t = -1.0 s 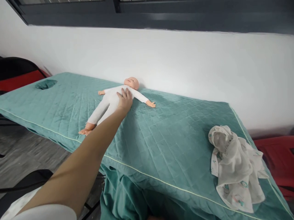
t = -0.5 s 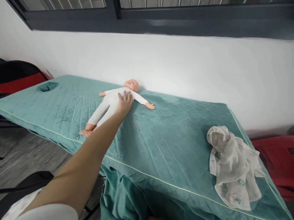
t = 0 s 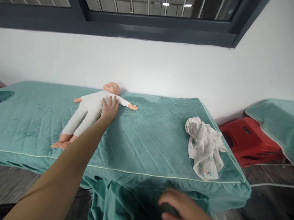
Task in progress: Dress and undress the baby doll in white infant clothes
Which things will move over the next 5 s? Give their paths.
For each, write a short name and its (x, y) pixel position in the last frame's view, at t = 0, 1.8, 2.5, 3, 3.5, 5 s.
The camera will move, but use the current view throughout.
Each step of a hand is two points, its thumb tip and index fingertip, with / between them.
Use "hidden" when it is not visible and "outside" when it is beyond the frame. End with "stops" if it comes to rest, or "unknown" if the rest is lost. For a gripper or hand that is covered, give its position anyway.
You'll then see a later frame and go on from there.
white printed baby shirt: (198, 134) hidden (162, 129) (168, 125) (169, 125) (166, 125)
white printed baby pants: (208, 161) hidden (188, 168) (242, 138) hidden (202, 124)

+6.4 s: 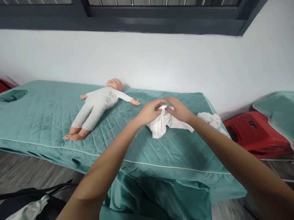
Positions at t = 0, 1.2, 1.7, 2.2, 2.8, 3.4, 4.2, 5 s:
white printed baby shirt: (164, 120) (173, 123) (160, 128) (159, 123) (160, 120) (160, 119) (160, 121) (156, 121)
left hand: (159, 111)/(167, 105) (134, 104)/(136, 102) (153, 120)/(155, 117) (154, 112)/(149, 104) (155, 109)/(150, 103) (154, 108)/(150, 102) (154, 108)/(150, 104) (126, 118)/(127, 112)
right hand: (167, 109)/(162, 102) (208, 108)/(204, 105) (164, 120)/(160, 114) (163, 115)/(168, 108) (163, 111)/(168, 105) (164, 111)/(168, 106) (163, 111)/(168, 107) (148, 109)/(148, 106)

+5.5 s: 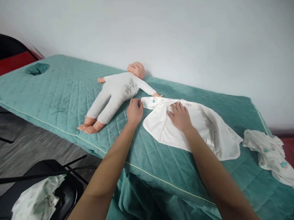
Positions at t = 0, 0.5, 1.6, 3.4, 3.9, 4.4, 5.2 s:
baby doll with white cloth body: (119, 88) (119, 88) (119, 88) (123, 88) (172, 89) (195, 115) (201, 116)
white printed baby shirt: (186, 126) (185, 125) (184, 127) (187, 129) (187, 129) (187, 129) (170, 126)
left hand: (141, 103)/(141, 101) (147, 106)/(148, 107) (147, 105)/(146, 106) (107, 83)/(115, 93) (156, 85)/(162, 89) (186, 112)/(185, 112) (163, 103)/(162, 106)
right hand: (169, 112)/(171, 105) (185, 124)/(182, 115) (219, 120)/(217, 113) unknown

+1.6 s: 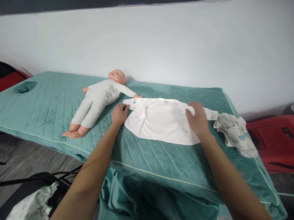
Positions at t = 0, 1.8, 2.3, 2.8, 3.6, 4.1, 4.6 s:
baby doll with white cloth body: (102, 94) (104, 94) (141, 89) (170, 109) (174, 109) (179, 110) (179, 110)
white printed baby shirt: (165, 122) (168, 123) (168, 123) (168, 123) (155, 123) stops
left hand: (127, 106)/(128, 108) (87, 92)/(98, 100) (121, 87)/(133, 90) (156, 107)/(160, 107) (140, 103)/(141, 106) (136, 103)/(137, 104) (143, 104)/(143, 107)

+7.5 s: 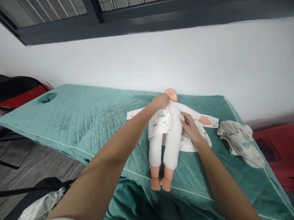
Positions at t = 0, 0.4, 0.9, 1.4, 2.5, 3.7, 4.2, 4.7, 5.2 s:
baby doll with white cloth body: (170, 116) (170, 118) (168, 117) (168, 117) (165, 114) (164, 114) (164, 115) (166, 120) (166, 120)
white printed baby shirt: (161, 121) (161, 123) (162, 119) (163, 117) (186, 134) (195, 127) (194, 129) (183, 122) (170, 122)
left hand: (167, 101)/(167, 102) (173, 101)/(174, 102) (159, 138)/(159, 132) (162, 119)/(162, 123) (192, 113)/(198, 110) (192, 117)/(191, 116) (189, 116)/(189, 112) (179, 107)/(178, 108) (175, 101)/(179, 98)
right hand: (180, 120)/(180, 113) (179, 121)/(180, 113) (180, 121)/(180, 113) (180, 121)/(179, 113) (191, 121)/(197, 124) (228, 109)/(216, 111) (203, 118)/(199, 109) (190, 128)/(185, 111) (184, 135)/(178, 120)

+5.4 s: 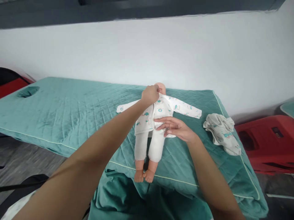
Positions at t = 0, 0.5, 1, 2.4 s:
left hand: (155, 94)/(159, 92) (143, 103)/(147, 100) (138, 138)/(140, 128) (136, 122)/(138, 120)
right hand: (168, 132)/(160, 120) (165, 121)/(164, 111) (169, 139)/(172, 128) (162, 134)/(156, 124)

